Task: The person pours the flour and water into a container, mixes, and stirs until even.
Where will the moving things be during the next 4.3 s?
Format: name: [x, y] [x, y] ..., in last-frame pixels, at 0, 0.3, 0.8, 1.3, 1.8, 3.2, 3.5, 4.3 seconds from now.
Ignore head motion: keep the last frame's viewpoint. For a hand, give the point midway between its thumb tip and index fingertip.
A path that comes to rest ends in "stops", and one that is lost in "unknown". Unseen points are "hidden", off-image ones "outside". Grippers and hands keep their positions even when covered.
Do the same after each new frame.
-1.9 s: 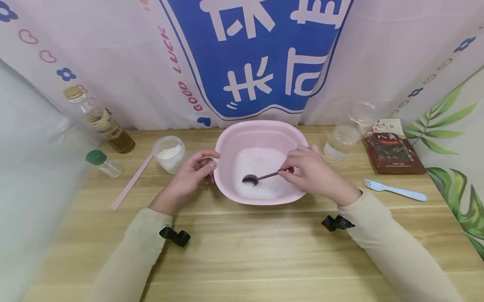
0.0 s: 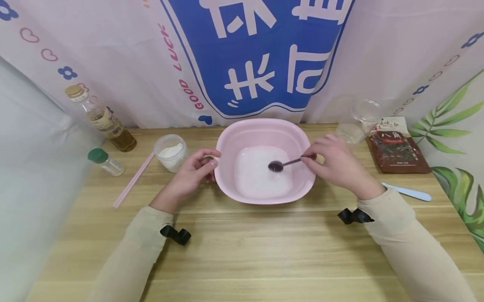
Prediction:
dark brown long-handled spoon: [292, 162] [270, 160] [290, 171] [269, 167] [300, 156] [264, 175] [275, 156] [268, 161]
right hand: [296, 160] [272, 164] [296, 170] [272, 171] [298, 157] [271, 175] [278, 158] [273, 162]

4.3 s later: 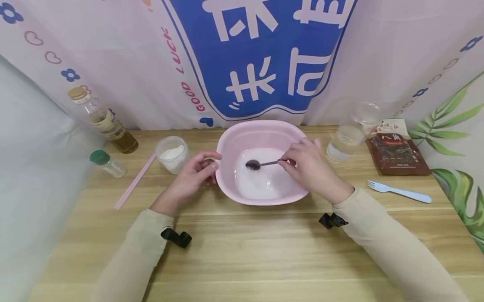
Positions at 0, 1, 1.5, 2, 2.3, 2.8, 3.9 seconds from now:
dark brown long-handled spoon: [269, 163] [307, 169] [317, 175] [338, 187] [348, 196] [343, 200] [337, 201]
right hand: [274, 164] [318, 181] [328, 191] [345, 208] [354, 216] [349, 219] [340, 216]

